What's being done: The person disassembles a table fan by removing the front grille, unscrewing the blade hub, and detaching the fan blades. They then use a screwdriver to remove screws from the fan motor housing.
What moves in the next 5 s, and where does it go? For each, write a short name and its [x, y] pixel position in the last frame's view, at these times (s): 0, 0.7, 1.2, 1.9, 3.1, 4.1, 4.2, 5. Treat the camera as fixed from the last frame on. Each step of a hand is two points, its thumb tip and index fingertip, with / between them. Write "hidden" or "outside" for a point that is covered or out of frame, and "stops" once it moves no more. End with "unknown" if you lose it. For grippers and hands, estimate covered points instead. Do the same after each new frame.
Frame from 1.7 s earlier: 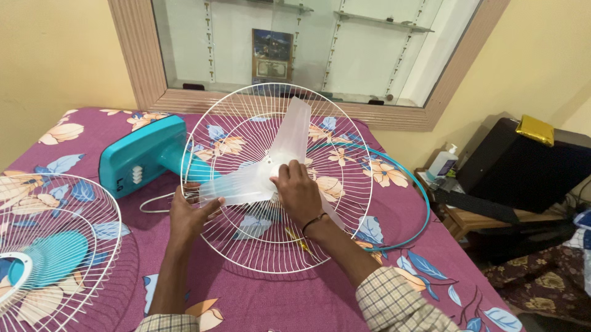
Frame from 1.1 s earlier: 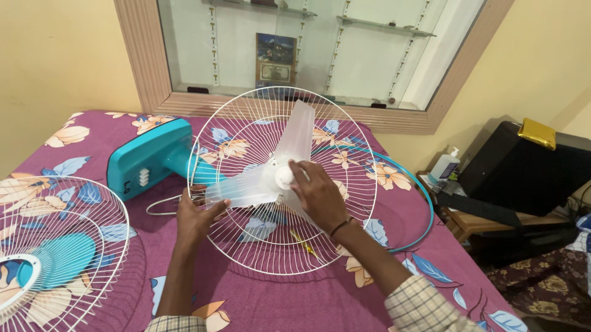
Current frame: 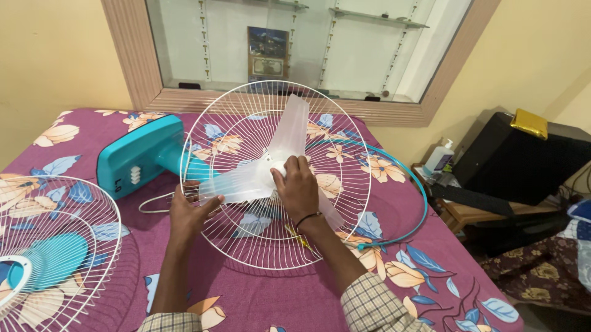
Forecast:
left hand: [221, 198]/[197, 183] [222, 197]/[197, 183] [222, 197]/[197, 183] [226, 197]/[192, 180] [288, 171]/[269, 158] [272, 181]/[288, 160] [275, 179]/[278, 155] [296, 171]/[280, 167]
right hand: [272, 171]/[285, 171] [288, 193]/[269, 186] [288, 181]/[277, 171] [289, 178]/[301, 162] [354, 195]/[368, 175] [352, 197]/[366, 178] stops

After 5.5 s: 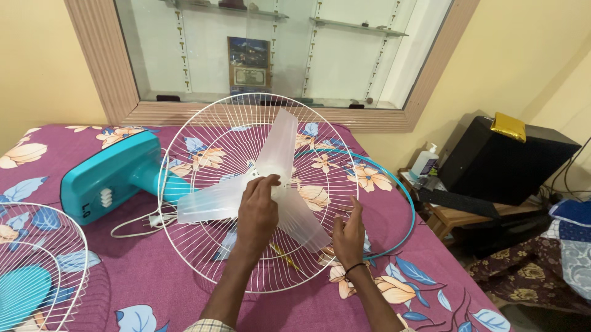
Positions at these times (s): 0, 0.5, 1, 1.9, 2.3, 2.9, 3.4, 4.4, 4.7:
white round blade cap nut: [271, 187] [266, 189] [253, 187] [263, 189] [263, 189] [268, 189] stops
left hand: [267, 198]/[276, 178] [230, 184]/[223, 172] [262, 186]/[250, 183] [236, 188]/[230, 169] [247, 183]/[243, 182] [274, 195]/[266, 180] [266, 200]/[280, 186] [272, 191]/[263, 182] [271, 194]/[265, 179]
right hand: [337, 215]/[351, 196] [335, 216]/[353, 196] [295, 227]/[296, 205] [278, 242]/[278, 214] stops

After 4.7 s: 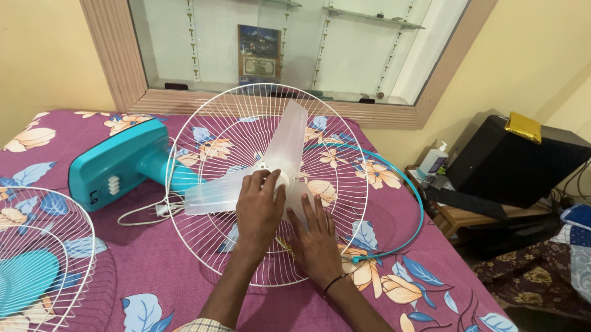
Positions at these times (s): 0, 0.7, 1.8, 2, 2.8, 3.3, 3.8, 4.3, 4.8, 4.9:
left hand: [282, 186]/[276, 171] [273, 184]/[273, 169] [282, 190]/[281, 174] [275, 194]/[284, 177] [289, 183]/[275, 174] [289, 198]/[295, 189] [256, 172]/[255, 164] [281, 183]/[270, 179] [278, 194]/[286, 177] [279, 196]/[290, 179]

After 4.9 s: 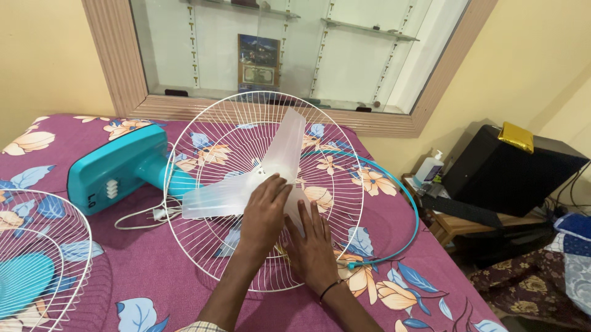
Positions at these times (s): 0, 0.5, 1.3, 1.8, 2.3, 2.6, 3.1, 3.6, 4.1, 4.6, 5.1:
white round blade cap nut: [274, 186] [274, 187] [276, 185] [275, 186] [274, 186] [276, 184] [277, 185] [277, 186] [278, 204] [268, 285] [268, 285]
left hand: [276, 201]/[288, 184] [255, 181]/[252, 171] [281, 188]/[277, 178] [277, 199]/[289, 188] [256, 176]/[252, 177] [279, 184]/[268, 184] [280, 193]/[278, 180] [269, 193]/[279, 178] [266, 183]/[256, 182] [284, 202]/[273, 202] [270, 197]/[265, 198]
right hand: [286, 245]/[286, 213] [285, 243]/[286, 213] [285, 242]/[287, 212] [285, 244]/[286, 213] [285, 242]/[287, 214] [286, 244]/[287, 213] [286, 242]/[287, 212] [284, 240]/[286, 212] [285, 244]/[286, 215] [285, 245]/[285, 215] [282, 252]/[283, 240]

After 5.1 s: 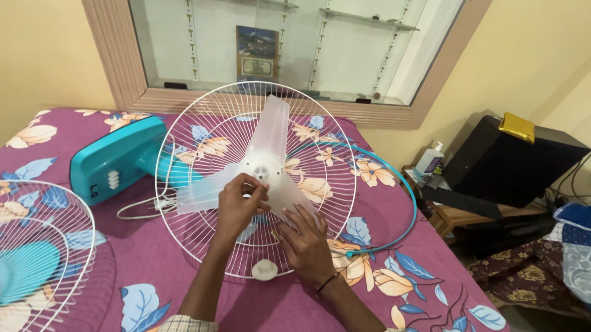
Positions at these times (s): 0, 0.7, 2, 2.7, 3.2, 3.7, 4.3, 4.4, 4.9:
white round blade cap nut: [265, 270] [264, 267] [316, 230] [365, 225] [356, 221] [355, 217] [352, 219] stops
left hand: [265, 186]/[261, 187] [208, 195]/[207, 193] [294, 219]/[292, 210] [319, 208]/[319, 201] [316, 211]/[316, 202] [316, 211]/[317, 203] [307, 207]/[310, 195] [301, 203]/[302, 190] [228, 191]/[217, 178]
right hand: [278, 239]/[279, 227] [256, 287]/[259, 255] [320, 228]/[320, 220] [372, 222]/[373, 223] [366, 219]/[366, 220] [367, 219]/[368, 217] [355, 209]/[353, 206] [340, 204]/[338, 200] [286, 185]/[287, 177]

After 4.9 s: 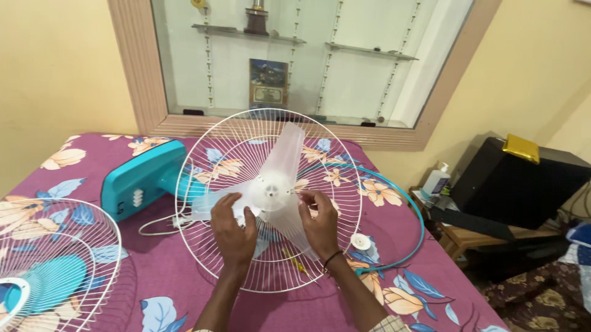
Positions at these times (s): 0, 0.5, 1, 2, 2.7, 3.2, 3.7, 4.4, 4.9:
translucent three-blade fan propeller: [272, 191] [274, 192] [280, 193] [283, 194] [284, 195] [285, 195] [289, 193] [288, 194] [294, 191]
left hand: [248, 208]/[238, 196] [245, 214]/[235, 201] [250, 209]/[260, 217] [257, 197]/[263, 197] [257, 196]/[262, 198] [257, 199]/[263, 198] [262, 196]/[260, 192] [270, 202]/[263, 191] [281, 209]/[276, 193]
right hand: [301, 203]/[301, 195] [291, 203]/[293, 203] [299, 206]/[298, 210] [299, 207]/[296, 210] [301, 206]/[296, 212] [303, 208]/[298, 212] [307, 206]/[302, 209] [300, 207]/[295, 211] [308, 203]/[301, 211]

